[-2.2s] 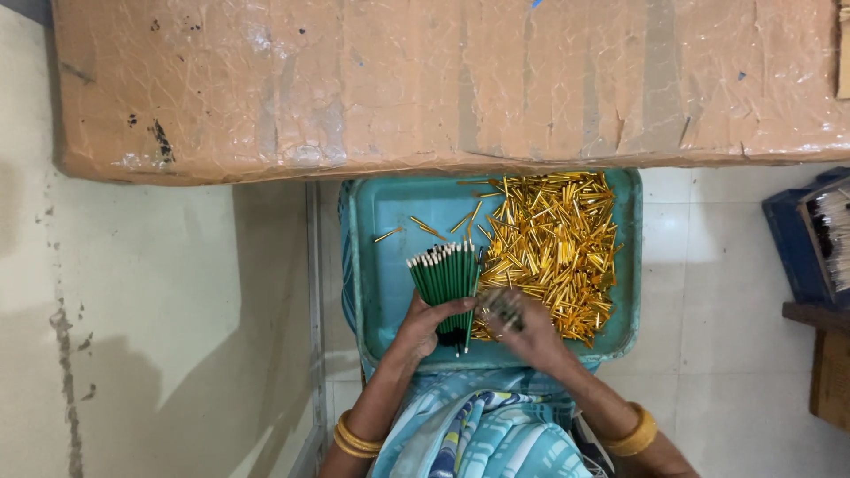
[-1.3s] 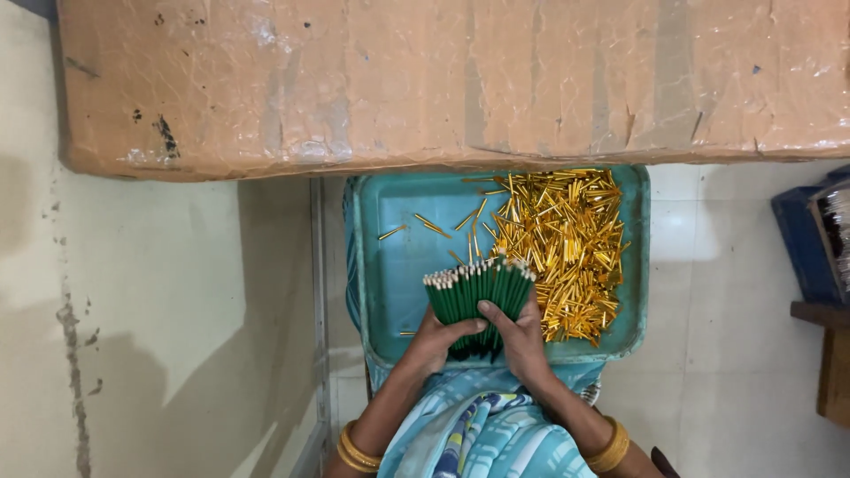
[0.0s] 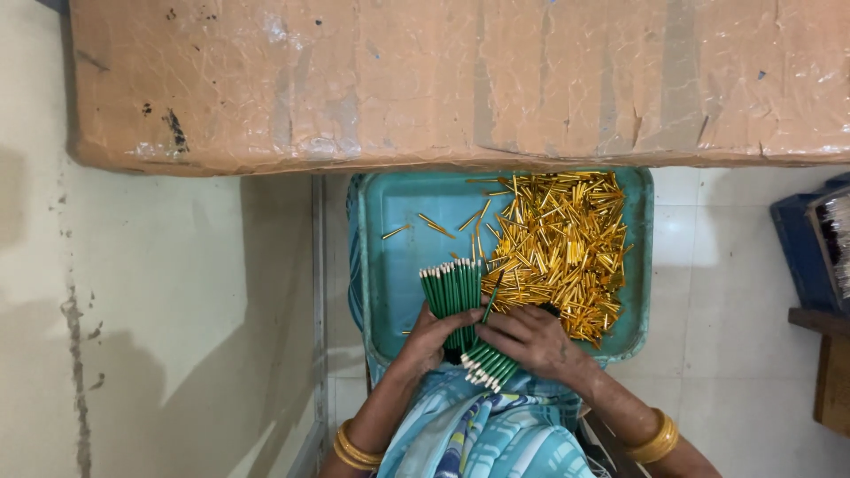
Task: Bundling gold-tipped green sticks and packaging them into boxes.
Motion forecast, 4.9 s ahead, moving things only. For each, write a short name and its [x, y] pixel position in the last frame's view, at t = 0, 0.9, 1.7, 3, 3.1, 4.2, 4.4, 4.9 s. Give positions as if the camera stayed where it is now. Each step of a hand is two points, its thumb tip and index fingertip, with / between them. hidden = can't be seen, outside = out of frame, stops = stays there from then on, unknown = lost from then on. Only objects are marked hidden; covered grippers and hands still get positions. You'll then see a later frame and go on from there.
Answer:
bundle of green sticks: [467, 319] [480, 301] [464, 320] [466, 316] [466, 315] [474, 320] [485, 313] [484, 310]
left hand: [475, 314]/[478, 297] [484, 321]/[482, 302] [467, 326]/[474, 297] [467, 322]/[474, 294] [469, 324]/[474, 294] [474, 335]/[484, 292] [474, 330]/[488, 287] [480, 322]/[486, 307]
right hand: [506, 347]/[481, 322] [483, 309]/[485, 302] [496, 348]/[477, 316] [500, 341]/[485, 307] [505, 345]/[483, 316] [504, 335]/[493, 313] [502, 311]/[499, 294] [487, 328]/[490, 309]

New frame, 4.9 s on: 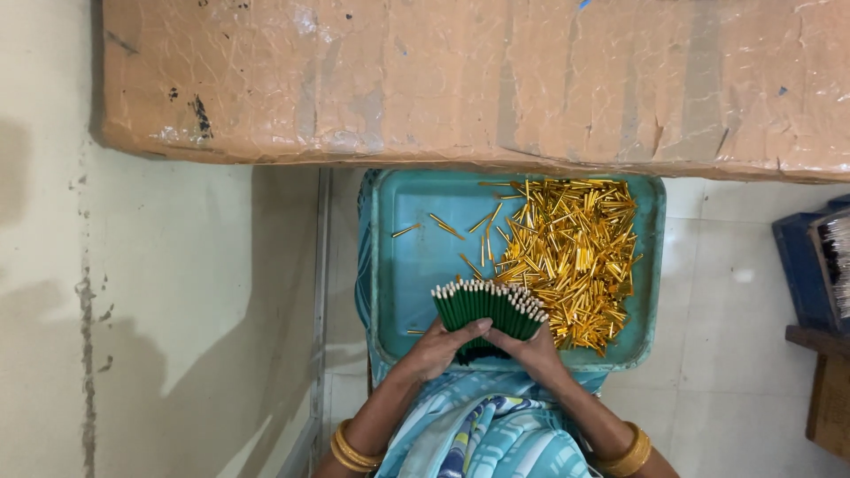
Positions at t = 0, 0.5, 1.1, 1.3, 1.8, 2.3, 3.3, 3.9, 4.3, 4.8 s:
bundle of green sticks: [486, 313] [487, 311] [642, 196] [691, 106] [682, 116] [619, 88] [777, 89] [754, 106] [766, 112] outside
left hand: [481, 325]/[488, 310] [487, 313]/[495, 294] [655, 271]/[665, 157] [748, 190]/[827, 38] [782, 209]/outside [712, 121]/outside [716, 151]/[730, 110] [720, 140]/[738, 62] [722, 158]/[744, 82] [660, 4]/outside
right hand: [488, 331]/[491, 312] [483, 337]/[490, 314] [564, 205]/[580, 157] [595, 123]/[621, 67] [612, 108]/[636, 36] [567, 174]/[614, 67] [742, 110]/[771, 88] [697, 108]/[747, 78] [749, 80]/[785, 76] outside

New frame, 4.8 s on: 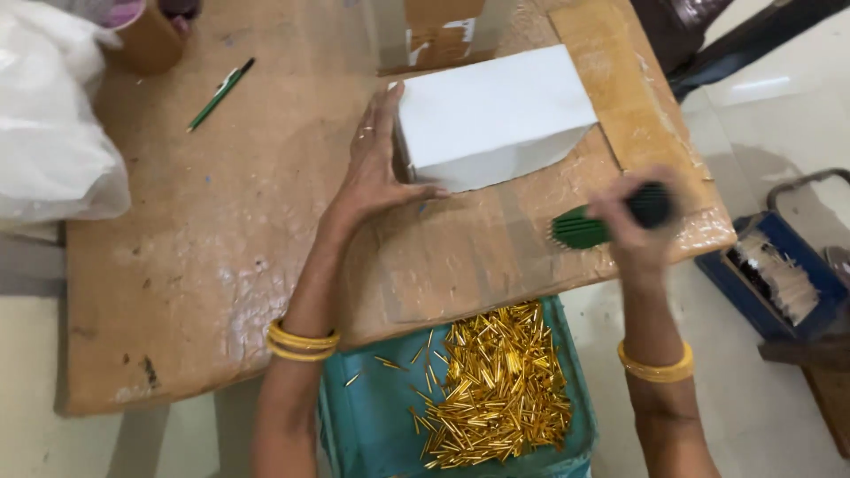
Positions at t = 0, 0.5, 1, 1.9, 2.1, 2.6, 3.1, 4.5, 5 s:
bundle of green sticks: [611, 218] [618, 213] [631, 137] [539, 91] [541, 94] [543, 96] [547, 89] [668, 101] [671, 117]
white cardboard box: [493, 117] [479, 136] [337, 100] [279, 108] [282, 108] [283, 114] [317, 130] [485, 148] [485, 148]
left hand: [445, 196]/[393, 86] [446, 219]/[387, 137] [336, 223]/[303, 197] [300, 230]/[298, 212] [300, 224]/[296, 207] [305, 221]/[298, 204] [318, 228]/[315, 211] [642, 263]/[648, 190] [642, 265]/[648, 192]
right hand: [596, 193]/[626, 192] [605, 190]/[624, 193] [632, 106]/[653, 110] [514, 70]/[533, 74] [515, 74]/[534, 79] [517, 74]/[534, 78] [527, 62]/[548, 63] [665, 62]/[687, 61] [663, 85]/[681, 90]

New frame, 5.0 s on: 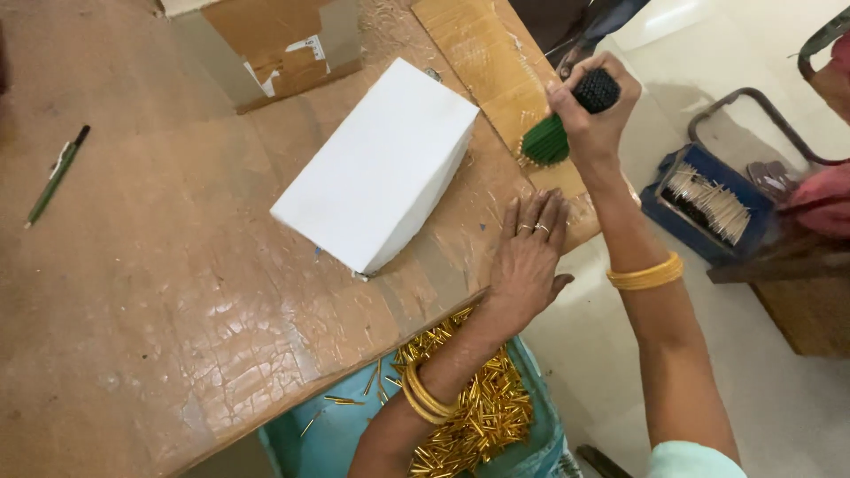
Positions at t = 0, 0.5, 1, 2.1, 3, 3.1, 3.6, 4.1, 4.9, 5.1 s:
bundle of green sticks: [568, 117] [559, 105] [623, 174] outside outside outside outside outside outside outside
left hand: [569, 278]/[560, 201] [564, 274]/[561, 202] [580, 281]/[564, 239] outside outside outside outside outside outside/[378, 476] outside
right hand: [553, 80]/[574, 84] [547, 59]/[568, 63] [630, 134]/[662, 133] outside/[272, 477] outside outside/[424, 476] [349, 403]/[334, 396] [389, 394]/[388, 388] [392, 412]/[397, 414] [360, 421]/[360, 413]

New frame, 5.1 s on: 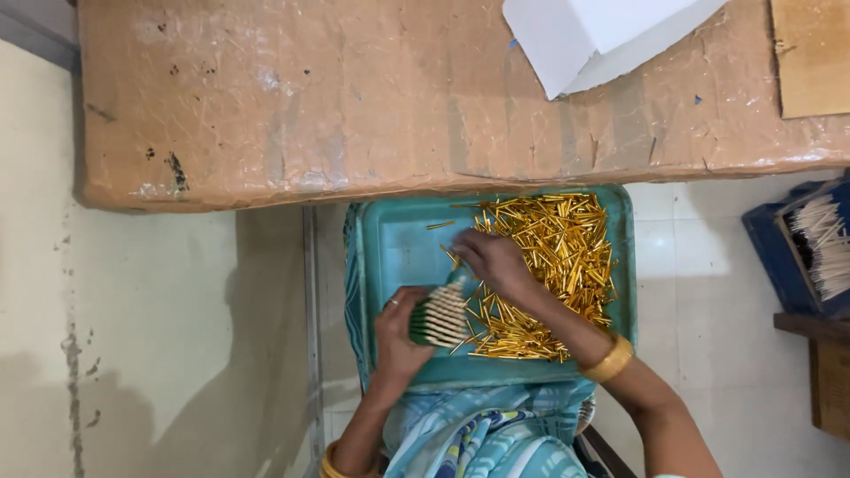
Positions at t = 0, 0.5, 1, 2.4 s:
bundle of green sticks: [440, 316] [397, 298] [436, 301] [412, 302]
single green stick with gold tip: [454, 276] [427, 284] [382, 278] [382, 278]
gold metal ferrule: hidden [462, 246] [476, 265] [496, 266]
left hand: [439, 323]/[428, 297] [431, 316]/[428, 299] [458, 318]/[453, 298] [445, 323]/[448, 310]
right hand: [456, 251]/[458, 245] [470, 233]/[466, 235] [477, 258]/[478, 263] [498, 256]/[494, 259]

